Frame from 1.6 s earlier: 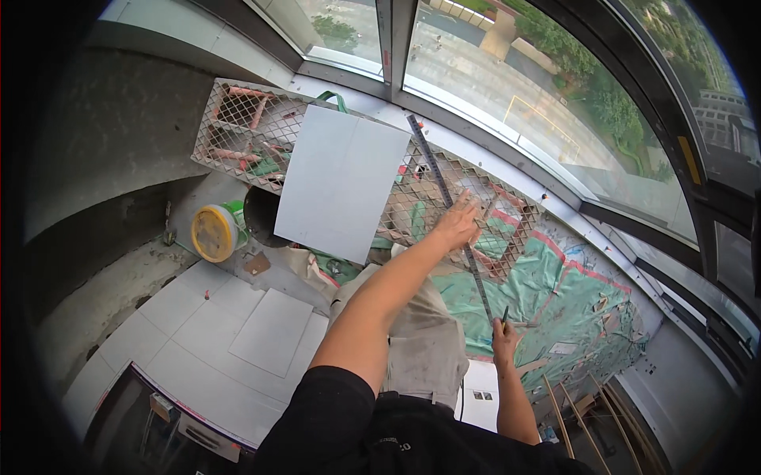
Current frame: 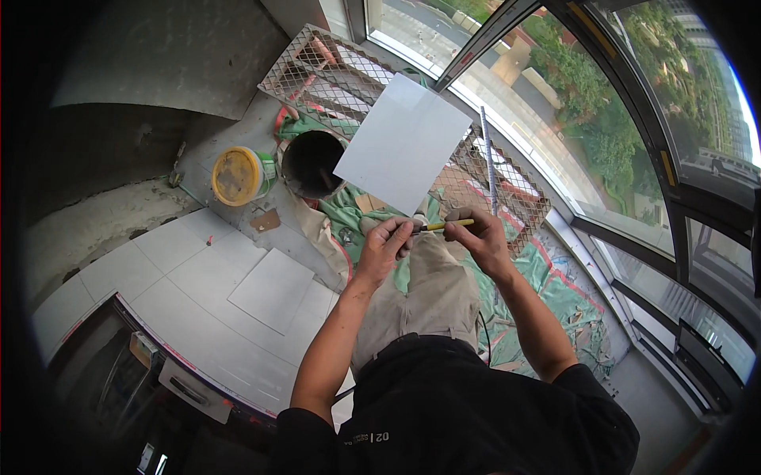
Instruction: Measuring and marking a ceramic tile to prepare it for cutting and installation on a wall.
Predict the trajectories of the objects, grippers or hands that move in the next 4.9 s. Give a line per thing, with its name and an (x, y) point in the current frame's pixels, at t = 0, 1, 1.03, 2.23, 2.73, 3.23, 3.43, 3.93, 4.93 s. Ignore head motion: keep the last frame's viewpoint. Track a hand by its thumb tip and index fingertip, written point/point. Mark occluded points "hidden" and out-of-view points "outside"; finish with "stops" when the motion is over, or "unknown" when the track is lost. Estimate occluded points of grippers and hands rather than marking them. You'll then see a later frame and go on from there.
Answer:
white ceramic tile: (403, 142) (403, 142) (403, 142) (410, 151) (384, 185) (508, 283) (545, 326) (580, 383) (599, 413)
yellow and black marking pen: (446, 224) (515, 224) (509, 223) (516, 227) (516, 227) (516, 227) hidden hidden hidden
left hand: (407, 222)/(416, 226) (363, 226)/(357, 222) (357, 227)/(351, 224) (359, 152)/(350, 169) (300, 167)/(320, 148) (486, 227)/(487, 195) (568, 292)/(555, 276) (600, 374)/(597, 364) (617, 414)/(619, 412)
right hand: (452, 223)/(447, 219) (506, 230)/(507, 232) (503, 232)/(506, 234) (445, 173)/(446, 182) (464, 257)/(462, 247) (518, 361)/(520, 350) (531, 374)/(532, 363) (566, 399)/(565, 395) (589, 409)/(584, 405)

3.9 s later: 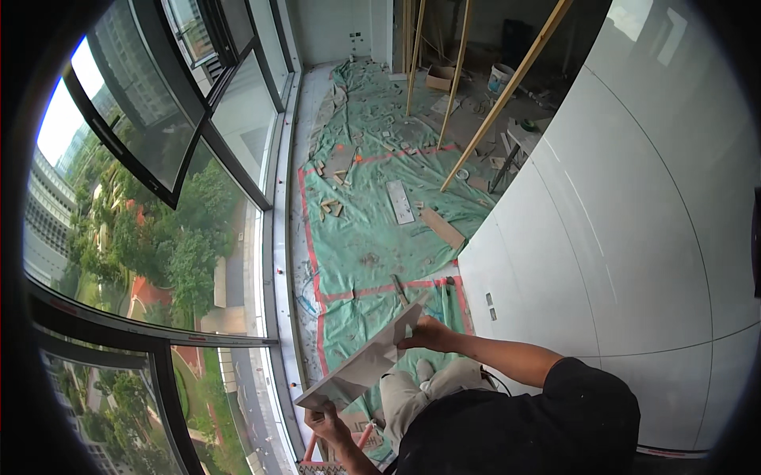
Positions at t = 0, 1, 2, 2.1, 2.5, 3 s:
white ceramic tile: (364, 363) (369, 120) (409, 49) (425, 44) (469, 36) (504, 50)
left hand: (327, 402)/(325, 400) (340, 106)/(335, 103) (399, 47)/(393, 48) (417, 43)/(410, 43) (468, 32)/(462, 35) (505, 47)/(499, 47)
right hand: (400, 346)/(398, 339) (382, 139)/(385, 147) (397, 140)/(400, 143) (391, 142)/(390, 146) (398, 115)/(397, 118) (447, 87)/(447, 91)

